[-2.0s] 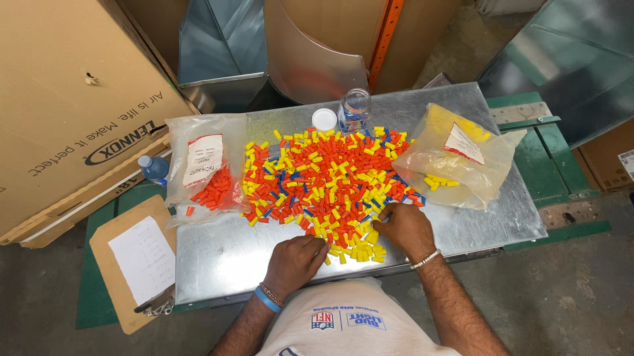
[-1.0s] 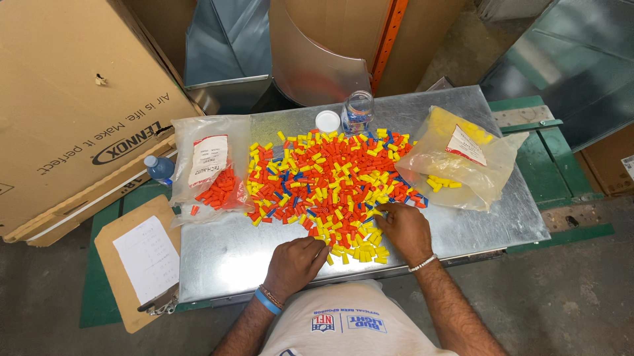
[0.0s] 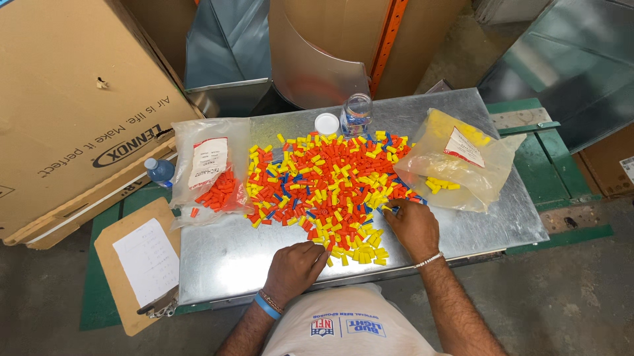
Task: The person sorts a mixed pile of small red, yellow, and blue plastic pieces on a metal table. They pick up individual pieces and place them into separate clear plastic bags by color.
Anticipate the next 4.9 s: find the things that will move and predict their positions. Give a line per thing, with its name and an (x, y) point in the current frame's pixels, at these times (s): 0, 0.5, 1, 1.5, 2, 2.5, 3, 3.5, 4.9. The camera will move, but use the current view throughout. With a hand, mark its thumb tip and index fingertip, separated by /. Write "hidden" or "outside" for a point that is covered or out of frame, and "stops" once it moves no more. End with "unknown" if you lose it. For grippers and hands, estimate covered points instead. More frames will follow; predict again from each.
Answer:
right hand: (381, 210)/(390, 205) (381, 214)/(389, 209) (393, 198)/(392, 196) (378, 216)/(385, 203) (412, 190)/(424, 194) (375, 213)/(386, 209) (396, 201)/(404, 189) (385, 241)/(379, 232) (396, 259)/(394, 247)

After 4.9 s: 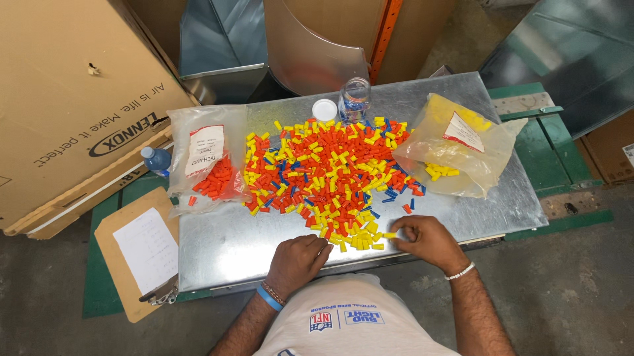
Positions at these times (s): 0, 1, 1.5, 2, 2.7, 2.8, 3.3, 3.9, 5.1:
red plastic piece: hidden hidden hidden (309, 221) (302, 226) (289, 225) hidden hidden hidden
left hand: (329, 247)/(326, 246) (324, 242)/(322, 243) (322, 239)/(319, 237) (306, 231)/(306, 222) (301, 231)/(298, 227) (289, 229)/(286, 225) (237, 190)/(235, 185) (286, 216)/(279, 208) (266, 206)/(265, 205)
right hand: (396, 244)/(393, 233) (384, 251)/(383, 242) (414, 191)/(430, 174) (373, 210)/(372, 193) (354, 206)/(350, 190) (351, 204)/(346, 191) (344, 202)/(338, 189) (343, 208)/(336, 196) (340, 204)/(333, 194)

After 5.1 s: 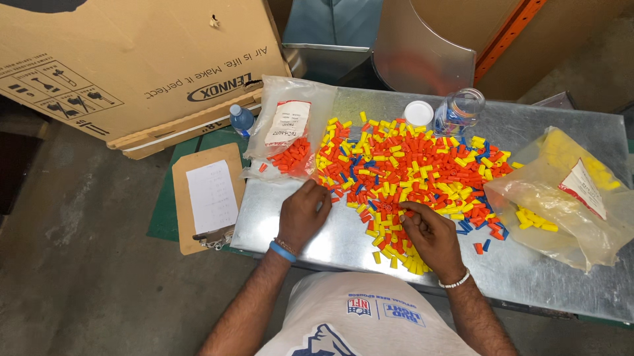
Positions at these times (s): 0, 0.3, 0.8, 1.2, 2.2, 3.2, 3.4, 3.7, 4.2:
yellow plastic piece: hidden hidden hidden hidden hidden hidden (317, 197) (320, 202) (404, 240)
left hand: (329, 196)/(329, 195) (334, 209)/(334, 198) (300, 164)/(299, 154) (324, 207)/(326, 200) (333, 197)/(338, 189) (321, 184)/(319, 181) (321, 199)/(314, 197) (321, 208)/(315, 204) (400, 243)/(397, 233)
right hand: (406, 219)/(402, 206) (403, 221)/(399, 208) (401, 223)/(395, 209) (402, 224)/(397, 210) (401, 222)/(396, 209) (402, 222)/(397, 208) (403, 222)/(398, 208) (402, 221)/(397, 207) (403, 243)/(400, 229)

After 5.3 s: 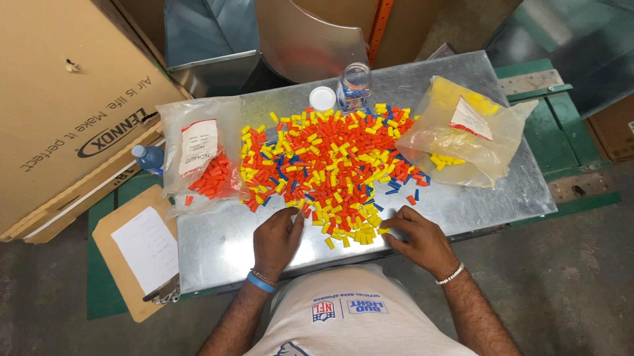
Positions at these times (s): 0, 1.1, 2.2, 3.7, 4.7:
right hand: (388, 236)/(384, 228) (387, 225)/(381, 217) (387, 210)/(383, 198) (376, 216)/(373, 207) (370, 236)/(365, 225)

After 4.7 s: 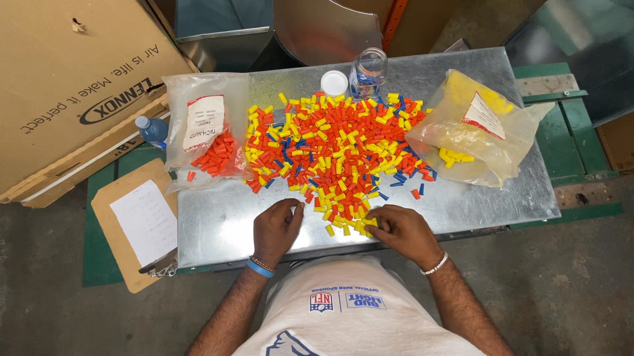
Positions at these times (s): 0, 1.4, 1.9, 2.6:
yellow plastic piece: hidden (372, 226) (386, 223) hidden
left hand: (301, 205)/(299, 207) (300, 205)/(298, 205) (300, 205)/(298, 207) (326, 212)/(324, 207)
right hand: (372, 228)/(368, 217) (372, 234)/(373, 210) (382, 229)/(390, 220) (467, 187)/(485, 197)

